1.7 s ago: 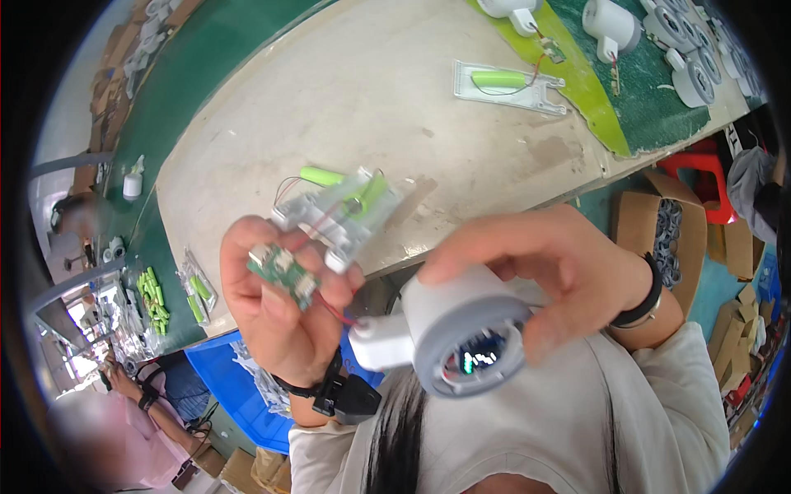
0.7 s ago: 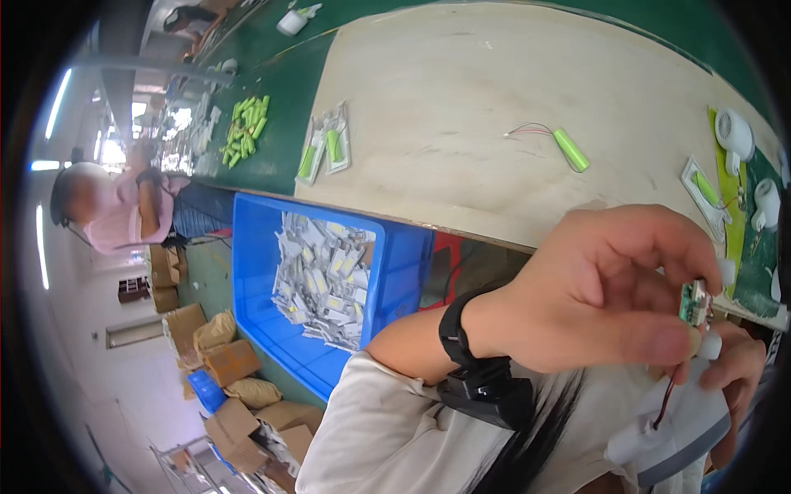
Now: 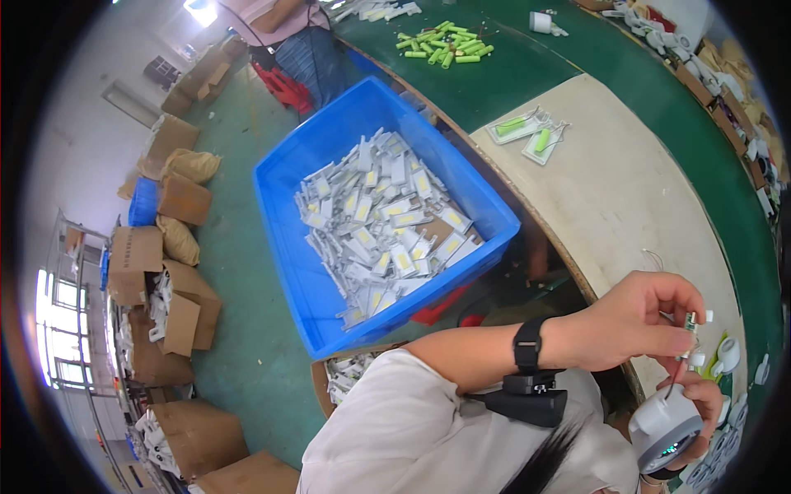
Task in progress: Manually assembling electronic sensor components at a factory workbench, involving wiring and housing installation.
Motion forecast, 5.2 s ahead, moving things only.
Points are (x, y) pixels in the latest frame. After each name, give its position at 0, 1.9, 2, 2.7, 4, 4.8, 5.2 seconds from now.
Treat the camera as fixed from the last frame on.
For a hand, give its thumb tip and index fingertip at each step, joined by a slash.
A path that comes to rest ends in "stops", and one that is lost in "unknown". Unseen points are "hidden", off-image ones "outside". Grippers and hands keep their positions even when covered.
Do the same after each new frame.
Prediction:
white fan head with wired circuit board: (667, 430) (477, 367) (477, 366) (481, 346) (665, 121) stops
white handle shell with green battery: hidden (648, 286) (648, 287) (682, 281) (676, 107) stops
left hand: (682, 348)/(697, 317) (705, 286)/(697, 270) (706, 286)/(698, 270) (738, 304)/(728, 270) (693, 92)/(687, 87) (477, 103)/(467, 94) (528, 143)/(523, 112)
right hand: (706, 448)/(689, 387) (688, 422)/(684, 364) (689, 421)/(684, 363) (702, 402)/(692, 354) (664, 378)/(670, 359) (681, 372)/(673, 361) (678, 376)/(674, 369)

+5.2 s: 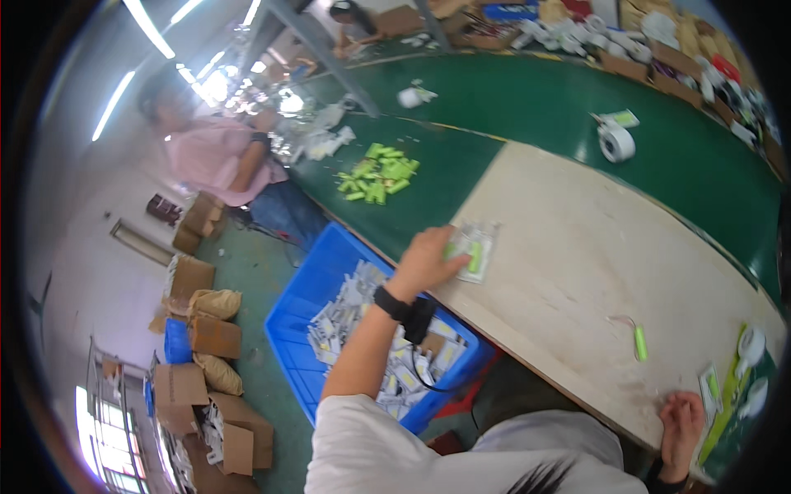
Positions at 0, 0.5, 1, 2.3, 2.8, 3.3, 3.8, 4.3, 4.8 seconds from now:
white handle shell with green battery: (476, 256) (476, 256) (476, 256) (476, 256) (476, 256) (513, 297) (598, 317) (615, 329) (619, 336)
white handle shell with green battery: (455, 245) (455, 245) (455, 245) (455, 245) (455, 245) (514, 270) (578, 298) (595, 308) (604, 311)
left hand: (464, 260)/(452, 229) (459, 257)/(451, 228) (459, 257)/(450, 229) (459, 250)/(446, 231) (466, 263)/(453, 233) (511, 310)/(504, 269) (588, 333)/(582, 291) (603, 344)/(601, 301) (608, 353)/(607, 311)
right hand: (686, 404)/(682, 397) (689, 396)/(684, 390) (689, 399)/(684, 393) (690, 399)/(685, 393) (683, 406)/(675, 396) (630, 429)/(638, 404) (642, 417)/(650, 387) (643, 401)/(650, 360) (642, 403)/(646, 372)

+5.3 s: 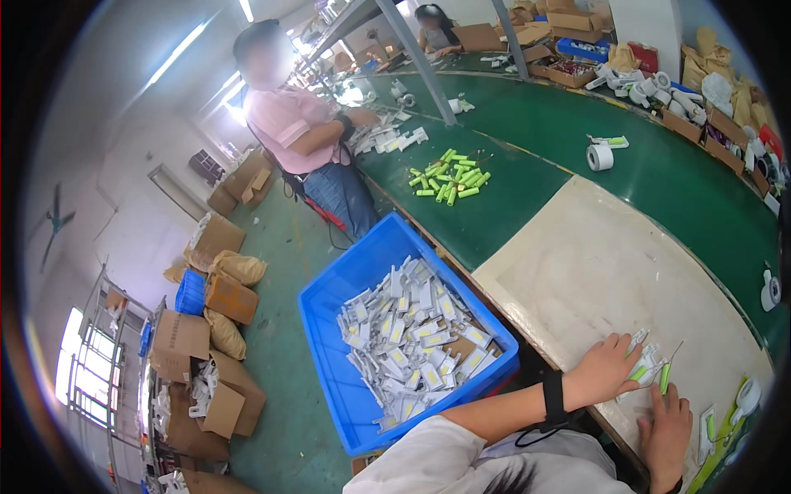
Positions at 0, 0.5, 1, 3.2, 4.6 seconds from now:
loose green battery with wires: (665, 378) (665, 378) (688, 429) hidden (584, 253)
white handle shell with green battery: (645, 368) (661, 397) hidden (684, 415) (673, 407)
white handle shell with green battery: (637, 342) (655, 368) (671, 394) stops
left hand: (632, 384)/(639, 344) (649, 405)/(658, 369) (675, 432)/(697, 402) (703, 314)/(713, 295) (620, 439)/(650, 421)
right hand: (645, 429)/(659, 393) (680, 436)/(687, 422) (677, 448)/(680, 435) unknown

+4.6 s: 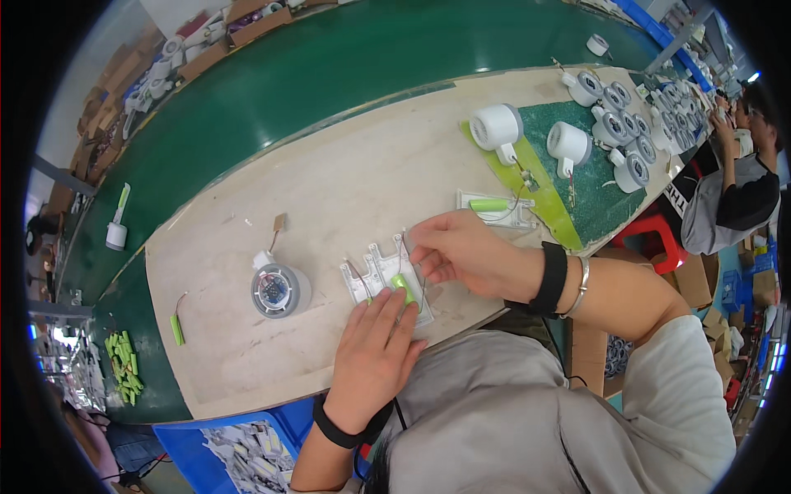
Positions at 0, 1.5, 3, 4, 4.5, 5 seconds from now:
white handle shell with green battery: (403, 282) (383, 254) (376, 313) (278, 263) (303, 275) (302, 311)
white fan head with wired circuit board: (279, 290) (333, 305) (326, 286) (326, 322) (386, 362) (417, 395)
left hand: (417, 346)/(411, 307) (302, 272)/(307, 251) (321, 303)/(317, 292) (236, 307)/(227, 253) (248, 315)/(225, 253) (242, 393)/(190, 304)
right hand: (412, 231)/(408, 237) (363, 266)/(357, 259) (354, 306)/(348, 299) (343, 374)/(326, 288) (403, 296)/(348, 333) (416, 321)/(370, 367)

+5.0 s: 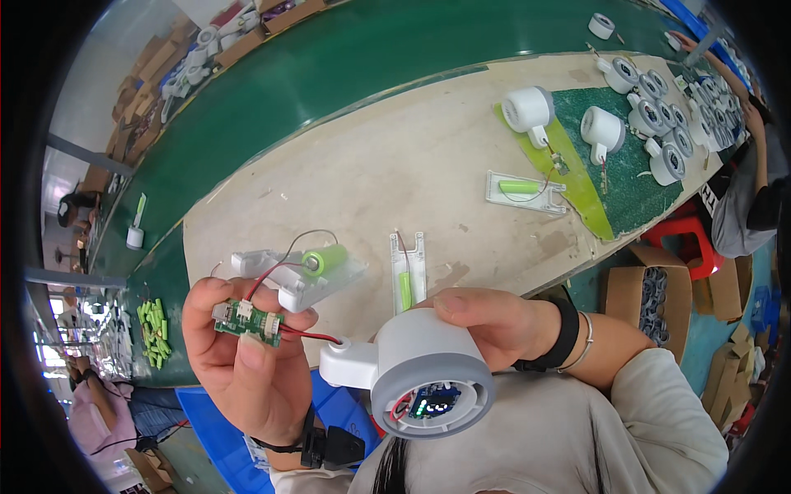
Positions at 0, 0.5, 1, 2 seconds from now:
white handle shell with green battery: (307, 269) (326, 268) (346, 225) (259, 82)
white fan head with wired circuit board: (428, 373) (430, 370) (411, 325) (261, 102)
left hand: (246, 342)/(211, 263) (251, 335)/(221, 256) (275, 251)/(266, 196) (235, 89)/(228, 81)
right hand: (428, 295)/(379, 338) (435, 288)/(385, 333) (420, 257)/(371, 295) (424, 242)/(421, 244)

